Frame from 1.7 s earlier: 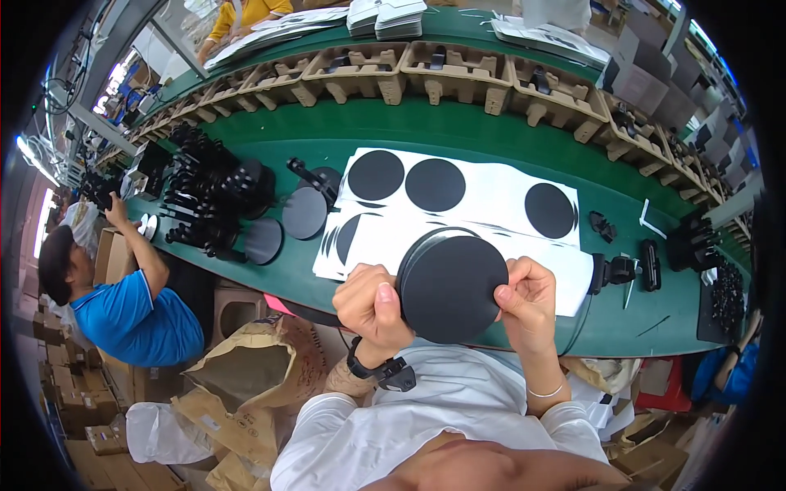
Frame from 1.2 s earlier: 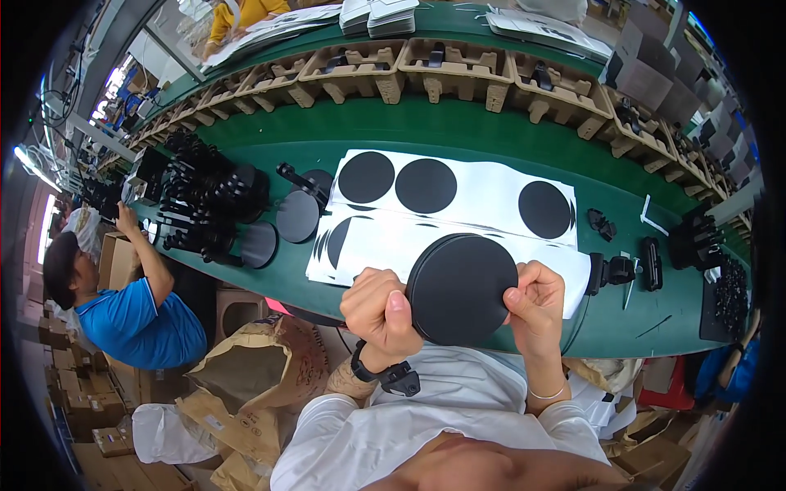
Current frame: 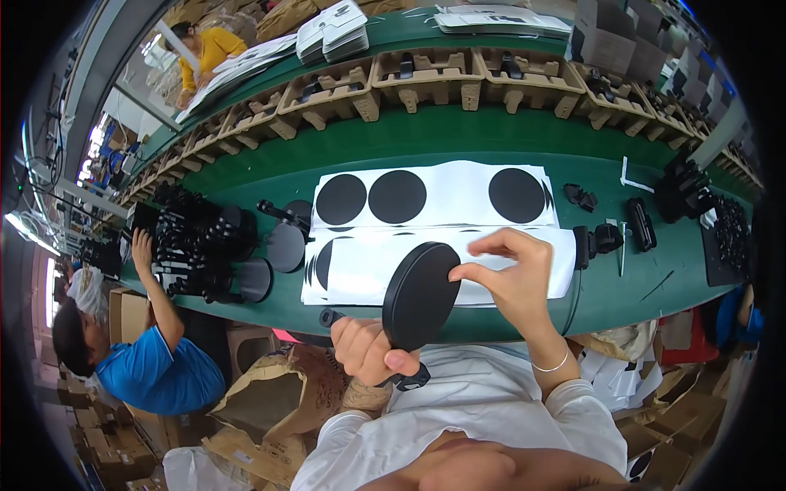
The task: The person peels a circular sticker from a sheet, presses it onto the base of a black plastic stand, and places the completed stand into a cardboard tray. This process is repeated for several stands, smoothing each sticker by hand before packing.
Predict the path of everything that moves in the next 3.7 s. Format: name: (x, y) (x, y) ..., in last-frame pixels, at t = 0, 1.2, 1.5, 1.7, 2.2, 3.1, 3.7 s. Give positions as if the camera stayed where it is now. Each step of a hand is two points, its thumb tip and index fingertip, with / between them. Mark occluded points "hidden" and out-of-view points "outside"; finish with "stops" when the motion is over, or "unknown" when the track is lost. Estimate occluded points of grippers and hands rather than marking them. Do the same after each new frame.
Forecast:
black plastic stand: (415, 297) (447, 253) (467, 237) (506, 170) (588, 66) hidden hidden
black plastic stand: hidden hidden hidden hidden hidden (240, 260) (323, 263)
round black sticker: (425, 296) (454, 249) (470, 235) (510, 168) hidden hidden hidden
left hand: (399, 340)/(395, 326) (382, 250)/(412, 274) (411, 235)/(433, 251) (409, 244)/(407, 222) (274, 279)/(253, 257) (250, 264)/(227, 247) (304, 276)/(291, 239)
right hand: (455, 266)/(473, 243) (490, 297)/(485, 268) (494, 275)/(483, 266) (536, 172)/(527, 152) (591, 51)/(595, 48) (559, 81)/(566, 69) (500, 308)/(510, 263)

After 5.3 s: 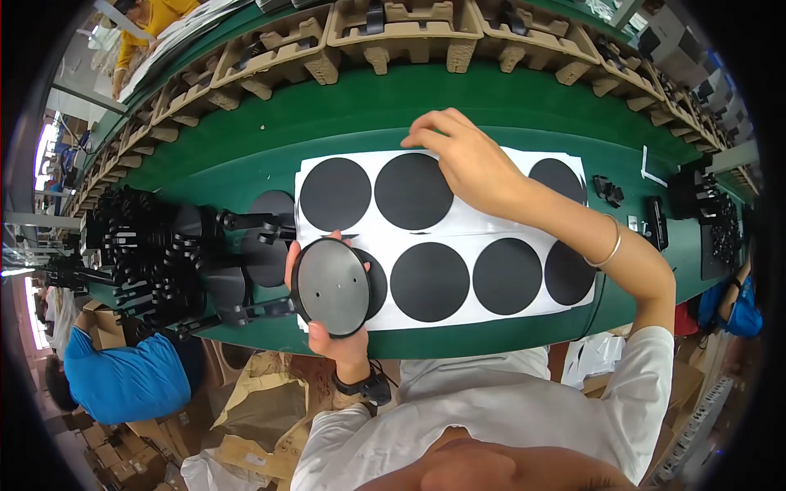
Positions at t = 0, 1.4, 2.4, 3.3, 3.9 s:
black plastic stand: (332, 287) (576, 378) (585, 342) (697, 371) hidden
round black sticker: (569, 273) (569, 273) (586, 282) (563, 292) (567, 293)
white sheet with three black stickers: (448, 191) (728, 328) hidden hidden hidden
left hand: (304, 317)/(295, 240) (596, 386)/(564, 326) (594, 380)/(560, 313) (686, 401)/(706, 311) unknown

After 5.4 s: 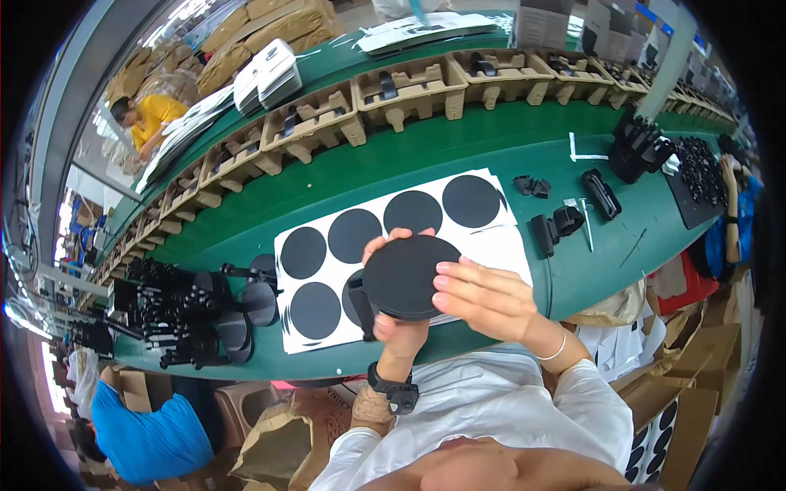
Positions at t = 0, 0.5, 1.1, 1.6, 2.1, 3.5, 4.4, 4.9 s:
black plastic stand: (409, 280) (463, 129) (538, 55) hidden hidden hidden hidden hidden
black plastic stand: (259, 303) (259, 303) (259, 303) (255, 301) (258, 292) (374, 297) (393, 296) (390, 300)
round black sticker: (411, 276) (466, 129) hidden hidden hidden hidden hidden hidden
round black sticker: (430, 279) (430, 279) (430, 279) (430, 279) (428, 283) (412, 301) (404, 296) (400, 300)
left hand: (387, 307)/(385, 230) (452, 274)/(455, 235) (249, 323)/(240, 318) (261, 304)/(233, 289) (277, 302)/(245, 278) (306, 318)/(348, 258) (340, 324)/(373, 247) (342, 332)/(369, 251)
right hand: (446, 298)/(440, 291) (504, 125)/(497, 104) (541, 47)/(544, 38) (547, 79)/(551, 68) (439, 255)/(415, 244) (430, 308)/(444, 299) (426, 300)/(439, 296) (420, 303)/(434, 300)

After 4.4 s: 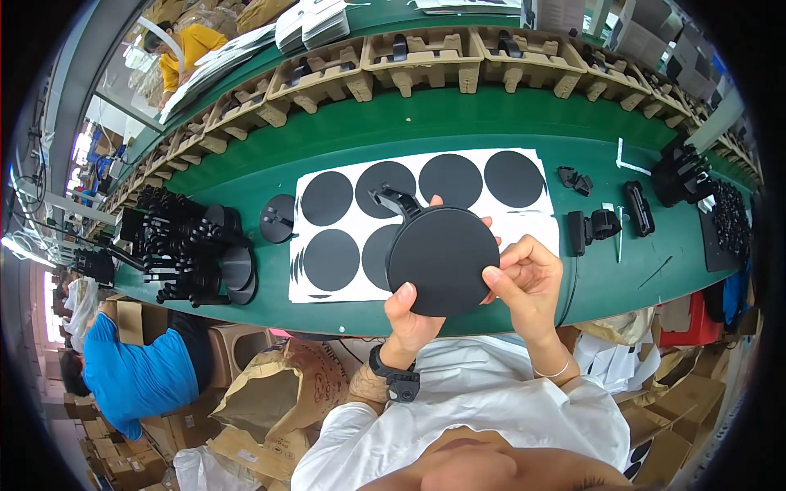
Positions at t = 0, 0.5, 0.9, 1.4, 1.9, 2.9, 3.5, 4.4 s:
black plastic stand: (440, 259) (436, 263) (419, 277) (413, 268) (481, 210) (603, 60) hidden hidden
black plastic stand: (279, 218) (279, 218) (279, 218) (279, 218) (279, 218) (282, 225) (265, 214) (359, 207)
round black sticker: (443, 261) (439, 265) (424, 277) (421, 263) (482, 216) hidden hidden hidden
left hand: (394, 281)/(439, 196) (395, 292)/(434, 199) (383, 335)/(410, 214) (401, 338)/(385, 232) (422, 272)/(444, 211) (268, 233)/(242, 212) (278, 230)/(270, 183) (307, 223)/(314, 207)
right hand: (488, 271)/(503, 268) (483, 272)/(497, 272) (471, 265)/(495, 261) (423, 331)/(419, 314) (541, 224)/(544, 196) (613, 52)/(614, 43) (588, 80)/(592, 62) (438, 188)/(411, 183)

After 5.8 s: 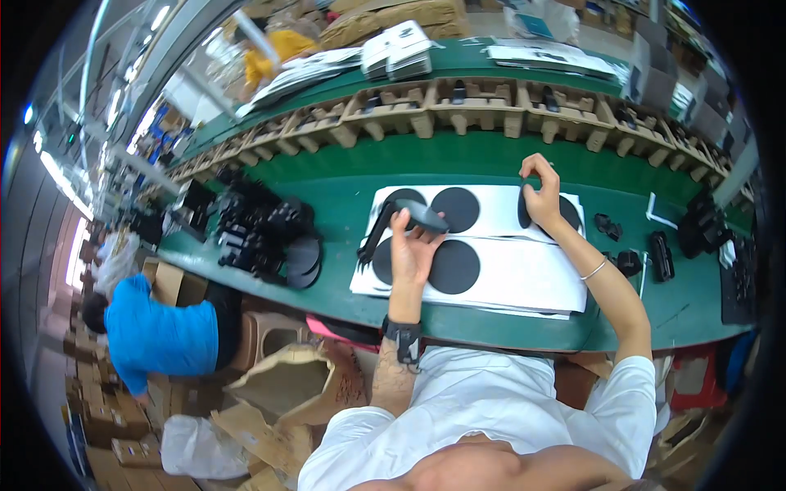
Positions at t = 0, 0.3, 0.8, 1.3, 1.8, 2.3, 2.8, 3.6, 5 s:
black plastic stand: (421, 216) (435, 210) (486, 244) (488, 244) (497, 236) (502, 243) (492, 233) (615, 88) hidden
round black sticker: (528, 204) (563, 174) (494, 262) (494, 264) (497, 260) (500, 267) (485, 247) (616, 88) hidden
left hand: (403, 214)/(409, 207) (407, 208)/(426, 193) (429, 244)/(469, 212) (434, 249)/(471, 214) (482, 254)/(485, 206) (501, 276)/(483, 219) (475, 255)/(466, 211) (471, 237)/(449, 204) (397, 258)/(395, 238)
right hand: (528, 187)/(526, 178) (588, 184)/(599, 183) (524, 259)/(532, 259) (522, 261)/(531, 262) (526, 261)/(535, 262) (517, 259)/(527, 257) (504, 278)/(510, 261) (622, 85)/(620, 70) (429, 258)/(414, 245)

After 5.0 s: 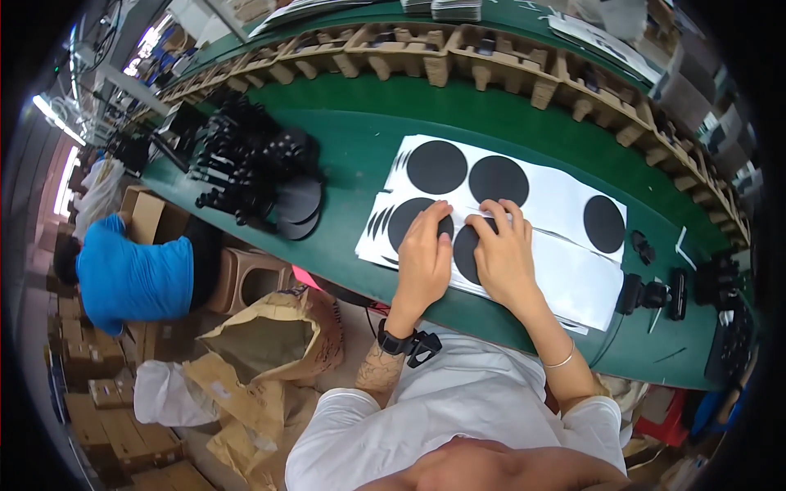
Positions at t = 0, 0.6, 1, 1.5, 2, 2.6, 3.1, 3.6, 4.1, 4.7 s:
black plastic stand: (298, 200) (298, 200) (298, 187) (474, 239) (522, 257) (532, 256) (529, 255) (515, 240) (565, 228) (697, 124)
round black sticker: (480, 252) (537, 240) (515, 235) (504, 259) (510, 261) (511, 261) (501, 256) (490, 240) (533, 224) (689, 121)
left hand: (443, 236)/(445, 207) (349, 200)/(324, 183) (328, 193)/(288, 178) (435, 202)/(480, 166) (485, 221)/(532, 184) (529, 252)/(554, 191) (564, 276)/(562, 198) (527, 227)/(544, 183) (598, 259)/(598, 206) (355, 194)/(330, 174)
right hand: (483, 244)/(469, 223) (586, 236)/(589, 233) (567, 237)/(587, 234) (572, 269)/(579, 262) (576, 275)/(578, 273) (579, 282)/(587, 279) (577, 256)/(581, 255) (579, 248)/(599, 239) (629, 264)/(642, 246) (704, 123)/(708, 117)

